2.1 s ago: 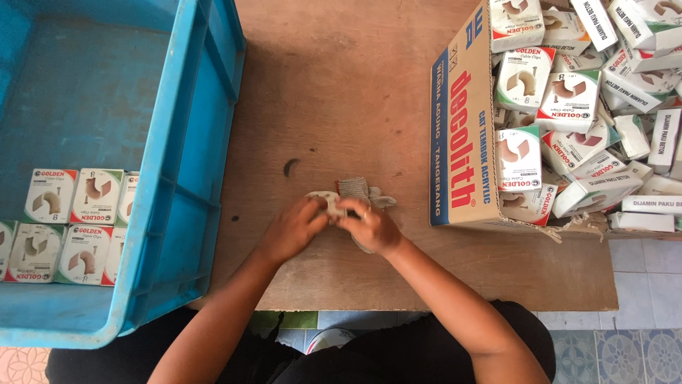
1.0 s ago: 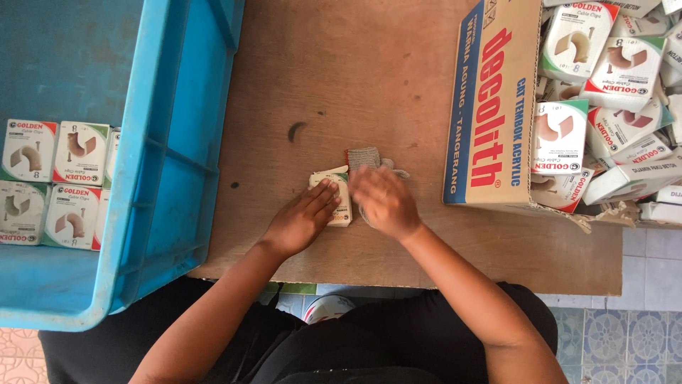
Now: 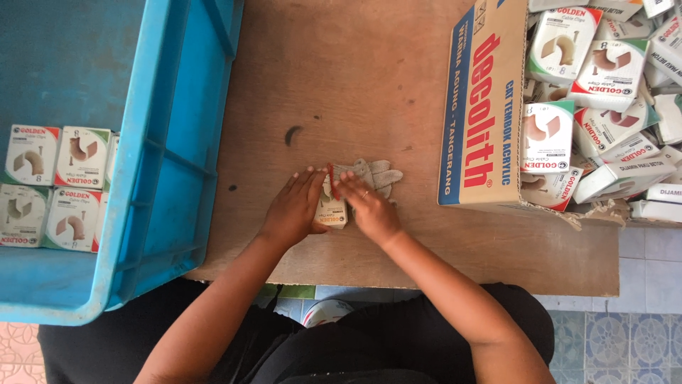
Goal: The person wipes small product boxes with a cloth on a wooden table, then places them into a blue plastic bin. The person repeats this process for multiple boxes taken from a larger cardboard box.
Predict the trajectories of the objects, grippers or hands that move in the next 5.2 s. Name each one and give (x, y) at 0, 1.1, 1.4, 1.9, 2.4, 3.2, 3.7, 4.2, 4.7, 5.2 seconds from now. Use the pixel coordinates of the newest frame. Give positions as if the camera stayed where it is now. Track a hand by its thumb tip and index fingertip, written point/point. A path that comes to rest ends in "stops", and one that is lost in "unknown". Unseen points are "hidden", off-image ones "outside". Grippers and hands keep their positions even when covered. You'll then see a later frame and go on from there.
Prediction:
grey cloth work glove: (365, 181) (362, 191) (360, 186) (359, 185) (355, 194) (356, 188) (363, 187) (355, 187) (361, 185) (358, 196)
left hand: (324, 233)/(324, 173) (318, 235)/(323, 165) (314, 231)/(321, 159) (317, 230)/(320, 161) (307, 234)/(325, 165) (308, 233)/(324, 167) (308, 231)/(324, 166) (308, 231)/(326, 167) (313, 231)/(316, 176) (313, 229)/(318, 175)
right hand: (353, 196)/(335, 185) (322, 260)/(315, 213) (312, 250)/(307, 211) (318, 228)/(314, 199) (338, 229)/(314, 221) (342, 212)/(320, 205) (361, 212)/(336, 193) (333, 208)/(310, 198) (356, 212)/(334, 190) (342, 227)/(321, 217)

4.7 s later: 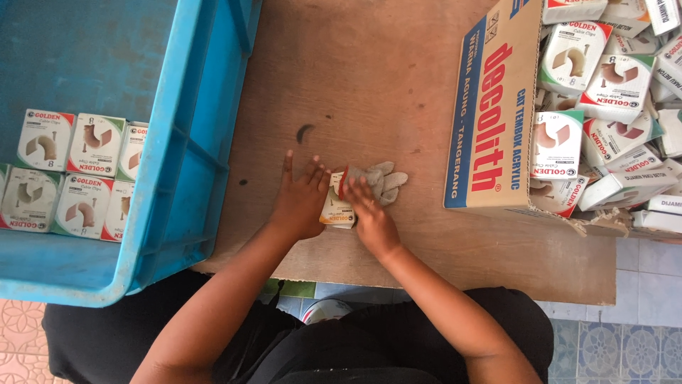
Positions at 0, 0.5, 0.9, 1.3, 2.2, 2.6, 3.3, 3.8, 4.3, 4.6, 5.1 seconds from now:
left hand: (323, 228)/(328, 174) (323, 226)/(330, 173) (318, 228)/(332, 158) (316, 224)/(332, 158) (324, 238)/(334, 160) (331, 236)/(335, 161) (328, 234)/(340, 159) (324, 229)/(338, 160) stops
right hand: (364, 212)/(344, 188) (350, 225)/(330, 215) (315, 224)/(320, 198) (318, 235)/(314, 212) (346, 217)/(324, 199) (362, 219)/(337, 204) (355, 209)/(335, 184) (349, 229)/(325, 210) (358, 210)/(339, 182) (354, 221)/(330, 201) (356, 214)/(337, 187)

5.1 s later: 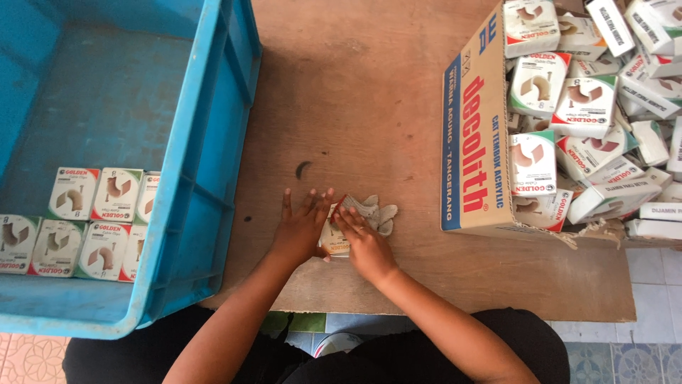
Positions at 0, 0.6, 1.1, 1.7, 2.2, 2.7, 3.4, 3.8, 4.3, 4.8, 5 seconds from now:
left hand: (326, 260)/(331, 192) (325, 257)/(325, 191) (328, 257)/(332, 203) (330, 267)/(327, 196) (331, 269)/(328, 196) (327, 260)/(325, 196) (325, 262)/(329, 200) (325, 260)/(328, 206) (324, 261)/(329, 206) (340, 241)/(335, 204) (334, 217)/(335, 204)
right hand: (356, 242)/(336, 217) (326, 254)/(318, 228) (358, 253)/(336, 241) (349, 235)/(326, 220) (357, 246)/(333, 236) (346, 247)/(324, 241) (332, 258)/(331, 206) (344, 267)/(335, 205) (342, 269)/(339, 203) (344, 268)/(337, 209) (342, 268)/(337, 209)

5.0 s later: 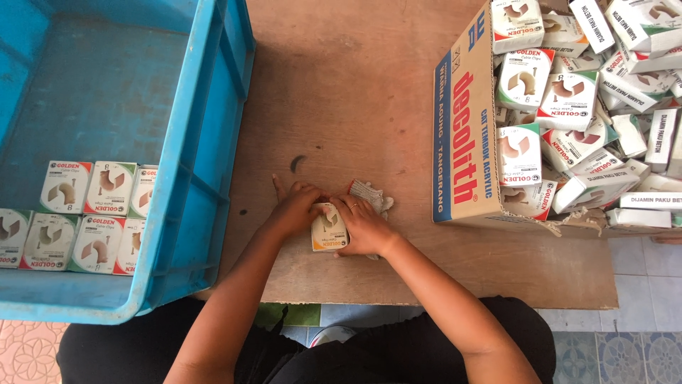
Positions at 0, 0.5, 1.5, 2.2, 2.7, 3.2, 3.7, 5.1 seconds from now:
small white Golden cable clip box: (329, 226) (329, 225) (332, 225) (253, 179) outside outside (10, 161) (33, 183)
left hand: (329, 209)/(329, 197) (321, 192)/(324, 192) (322, 256)/(325, 202) (210, 164)/(213, 112) outside outside outside/(13, 142) (31, 215)/(52, 156)
right hand: (337, 259)/(331, 201) (337, 258)/(332, 201) (338, 258)/(332, 202) (312, 174)/(258, 124) (2, 139)/outside outside outside/(2, 132) (18, 205)/(19, 150)

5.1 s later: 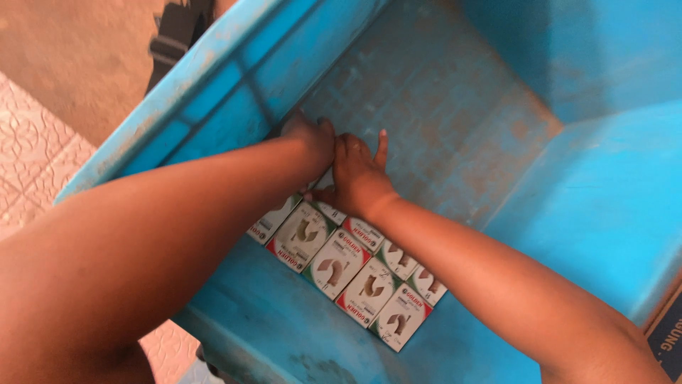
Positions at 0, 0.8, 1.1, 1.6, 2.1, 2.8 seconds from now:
left hand: (292, 194)/(329, 135) (437, 309)/(533, 227) outside outside outside outside
right hand: (308, 199)/(334, 139) (483, 337)/(570, 257) outside outside outside outside

